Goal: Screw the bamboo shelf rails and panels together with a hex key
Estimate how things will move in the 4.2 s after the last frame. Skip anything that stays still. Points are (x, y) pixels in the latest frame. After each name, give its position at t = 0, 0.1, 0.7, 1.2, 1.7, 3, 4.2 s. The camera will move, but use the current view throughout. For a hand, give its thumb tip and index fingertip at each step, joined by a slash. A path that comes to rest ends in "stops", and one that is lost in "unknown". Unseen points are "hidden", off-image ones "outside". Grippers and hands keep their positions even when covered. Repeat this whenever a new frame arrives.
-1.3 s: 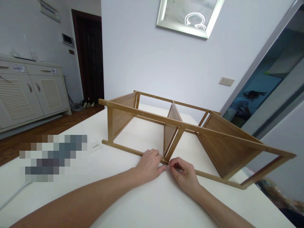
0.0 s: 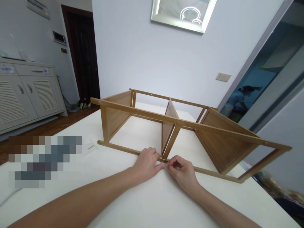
right hand: (169, 165)/(170, 167) (169, 165)/(170, 167) (170, 164)/(171, 167) (169, 164)/(166, 165) (168, 162)/(168, 165) (173, 160)/(170, 161) (174, 160)/(171, 162)

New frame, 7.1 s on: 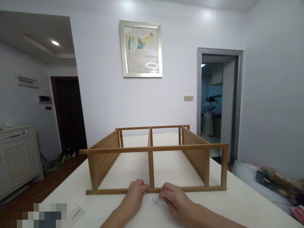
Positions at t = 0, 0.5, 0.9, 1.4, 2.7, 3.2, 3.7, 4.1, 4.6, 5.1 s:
bamboo shelf frame with three panels: (151, 156) (137, 157) (136, 155) (137, 154) stops
small silver hex key: (156, 201) (197, 212) (192, 209) (187, 211) (185, 208) stops
left hand: (141, 190)/(149, 194) (123, 187)/(126, 193) (174, 200)/(178, 191) (173, 198)/(180, 206) (186, 209)/(181, 204) (183, 208)/(180, 205) (185, 208)/(180, 205) stops
right hand: (166, 197)/(160, 201) (206, 209)/(201, 212) (202, 207)/(196, 209) (196, 211)/(190, 212) (193, 209)/(185, 206) (190, 206)/(185, 204) (190, 206)/(186, 206) (192, 205)/(190, 212) (192, 205)/(189, 211) (186, 203)/(188, 207)

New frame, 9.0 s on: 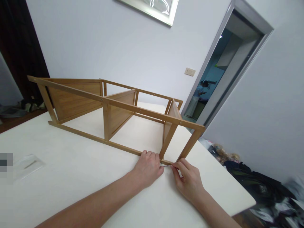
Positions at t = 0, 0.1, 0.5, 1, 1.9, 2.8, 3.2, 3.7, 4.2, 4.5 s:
small silver hex key: (167, 166) (167, 166) (167, 166) (167, 166) (168, 166) (164, 165) (168, 167) (197, 126) (188, 125) (188, 124)
left hand: (162, 165)/(157, 163) (162, 164)/(158, 163) (162, 165)/(157, 162) (162, 164)/(157, 162) (161, 165)/(157, 162) (161, 164)/(158, 162) (163, 166)/(159, 158) (184, 128)/(185, 118) (187, 125)/(184, 118) (186, 125)/(183, 119)
right hand: (175, 165)/(172, 168) (175, 165)/(172, 168) (175, 166)/(172, 168) (175, 165)/(172, 169) (175, 165)/(173, 168) (173, 167)/(165, 167) (178, 168)/(171, 170) (208, 122)/(199, 127) (198, 120)/(189, 124) (197, 121)/(189, 125)

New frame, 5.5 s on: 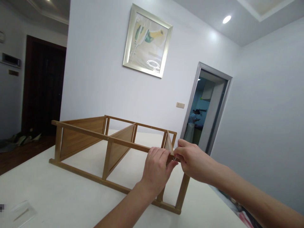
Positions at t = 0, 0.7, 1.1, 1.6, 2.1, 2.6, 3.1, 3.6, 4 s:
bamboo shelf frame with three panels: (122, 151) (122, 151) (122, 151) (122, 151) (123, 151) (126, 150) (129, 149) stops
small silver hex key: (175, 158) (176, 159) (177, 160) (176, 159) (178, 160) (182, 158) stops
right hand: (183, 157)/(182, 164) (180, 154)/(177, 163) (182, 155)/(177, 162) (183, 156)/(178, 162) (183, 156)/(178, 158) (189, 159)/(186, 152) (184, 158)/(185, 156) (189, 160)/(186, 153) (190, 161)/(186, 156)

